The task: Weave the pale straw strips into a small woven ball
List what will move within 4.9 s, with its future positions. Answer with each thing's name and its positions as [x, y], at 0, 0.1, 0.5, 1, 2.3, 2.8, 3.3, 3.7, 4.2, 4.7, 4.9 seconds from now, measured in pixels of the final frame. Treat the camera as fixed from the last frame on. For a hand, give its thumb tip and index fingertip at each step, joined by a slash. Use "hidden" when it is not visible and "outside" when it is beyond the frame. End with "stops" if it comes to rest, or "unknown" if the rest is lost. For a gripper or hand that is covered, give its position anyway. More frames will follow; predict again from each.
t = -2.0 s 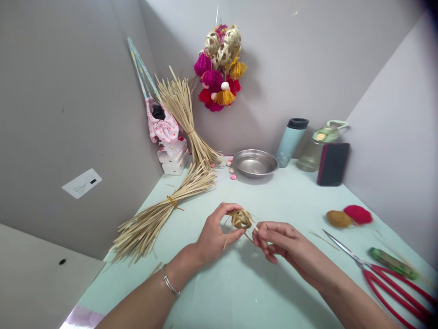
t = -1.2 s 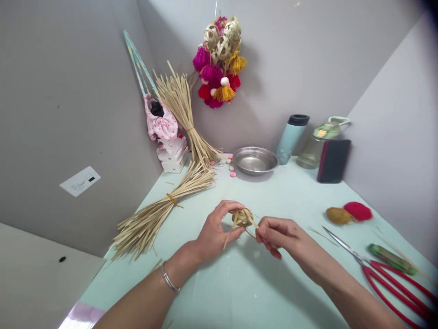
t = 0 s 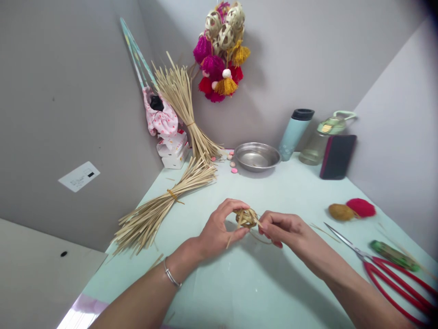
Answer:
small woven straw ball: [246, 218] [246, 218] [245, 217] [247, 219] [244, 215] [251, 223] [264, 242] [260, 228] [260, 220] stops
left hand: [251, 232]/[251, 209] [251, 232]/[251, 209] [250, 231]/[249, 207] [251, 233]/[251, 209] [250, 229]/[248, 207] [256, 238]/[250, 215] [266, 256]/[261, 231] [261, 230]/[256, 218] [253, 219]/[247, 210] [251, 226]/[253, 218] [252, 226]/[254, 219]
right hand: [260, 223]/[268, 240] [260, 224]/[270, 241] [259, 224]/[268, 241] [258, 224]/[267, 241] [258, 223]/[263, 236] [265, 210]/[259, 215] [267, 210]/[269, 217] [272, 200]/[263, 203] [267, 208]/[268, 206] [264, 210]/[267, 209] [263, 211]/[266, 209]

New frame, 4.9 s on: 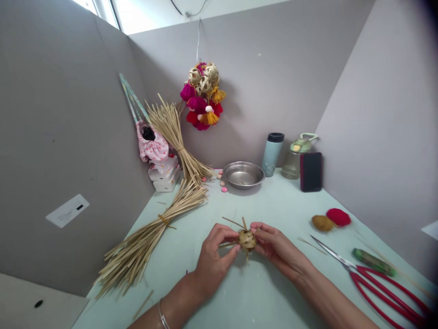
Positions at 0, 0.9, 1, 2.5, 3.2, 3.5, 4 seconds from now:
left hand: [240, 246]/[242, 239] [241, 249]/[243, 232] [240, 250]/[241, 229] [235, 248]/[240, 239] [240, 250]/[242, 242] [237, 247]/[242, 244] [236, 247]/[240, 245]
right hand: [250, 230]/[253, 227] [247, 234]/[242, 233] [247, 235]/[242, 233] [250, 224]/[250, 221] [248, 226]/[252, 228] stops

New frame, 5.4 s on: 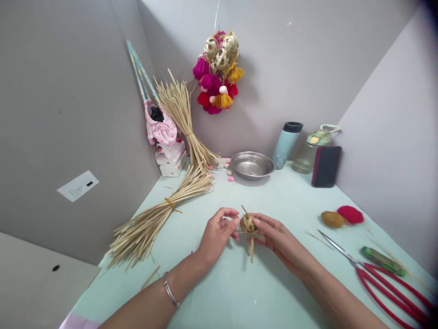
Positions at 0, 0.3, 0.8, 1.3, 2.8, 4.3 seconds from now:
left hand: [240, 219]/[239, 217] [241, 220]/[238, 217] [244, 232]/[246, 223] [245, 231]/[246, 226] [245, 230]/[248, 232] [234, 213]/[245, 216]
right hand: [253, 217]/[242, 217] [255, 214]/[245, 220] [256, 213]/[246, 218] [253, 218]/[245, 221] [251, 225]/[252, 210] [250, 222]/[243, 212]

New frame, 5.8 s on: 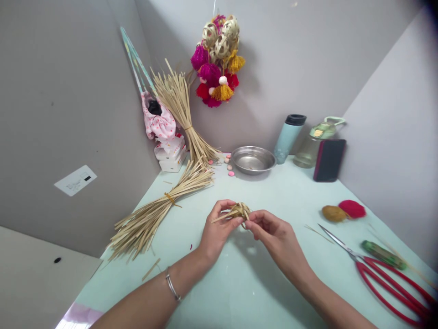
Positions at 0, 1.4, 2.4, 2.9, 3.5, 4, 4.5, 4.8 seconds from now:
small woven straw ball: [240, 212] [234, 205] [236, 207] [238, 210] [239, 209] [239, 210] [240, 212] [241, 213]
left hand: [244, 218]/[235, 206] [229, 203]/[235, 203] [230, 204]/[236, 205] [234, 207]/[238, 209] [235, 208]/[235, 208] stops
right hand: [246, 221]/[248, 224] [249, 240]/[245, 243] [247, 230]/[249, 243] [247, 229]/[250, 241] [252, 225]/[254, 236] [252, 225]/[254, 237] [252, 219]/[254, 232] [251, 220]/[252, 231]

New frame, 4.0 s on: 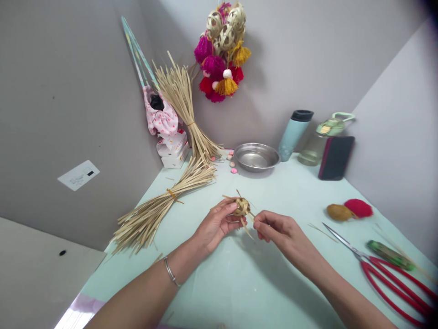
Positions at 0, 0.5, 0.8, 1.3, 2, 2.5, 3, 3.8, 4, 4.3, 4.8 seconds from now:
small woven straw ball: [242, 207] [243, 209] [244, 210] [246, 211] [241, 207] [247, 215] [255, 224] [249, 217] stops
left hand: [237, 205]/[241, 201] [239, 206]/[242, 202] [240, 206]/[244, 204] [241, 208]/[244, 204] [239, 206]/[241, 201] [249, 214]/[247, 207] [260, 228]/[253, 215] [243, 207]/[253, 216] [244, 209]/[255, 213] [249, 214]/[258, 216] [249, 213]/[258, 217]
right hand: [255, 222]/[257, 234] [255, 216]/[257, 229] [254, 217]/[255, 228] [255, 215]/[255, 227] [253, 218]/[254, 230] [260, 216]/[257, 220] [271, 214]/[271, 222] [254, 216]/[250, 207] [255, 212]/[251, 206] stops

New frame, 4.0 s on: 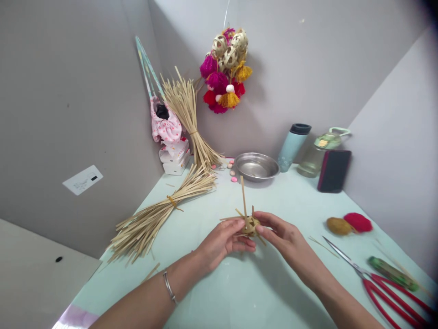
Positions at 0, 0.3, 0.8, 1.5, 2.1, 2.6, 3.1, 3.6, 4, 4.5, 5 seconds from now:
left hand: [245, 220]/[256, 224] [250, 225]/[258, 227] [249, 224]/[258, 228] [246, 221]/[255, 225] [242, 219]/[251, 219] [242, 223]/[251, 219] [244, 223]/[251, 216] [242, 219]/[250, 216] stops
right hand: [256, 223]/[251, 216] [255, 223]/[250, 219] [255, 223]/[251, 218] [253, 226]/[251, 217] [255, 227]/[252, 212] [255, 231]/[253, 213] [256, 231]/[254, 213] [255, 230]/[253, 214] [255, 229]/[254, 213] [257, 229]/[255, 215] [255, 235]/[249, 221]

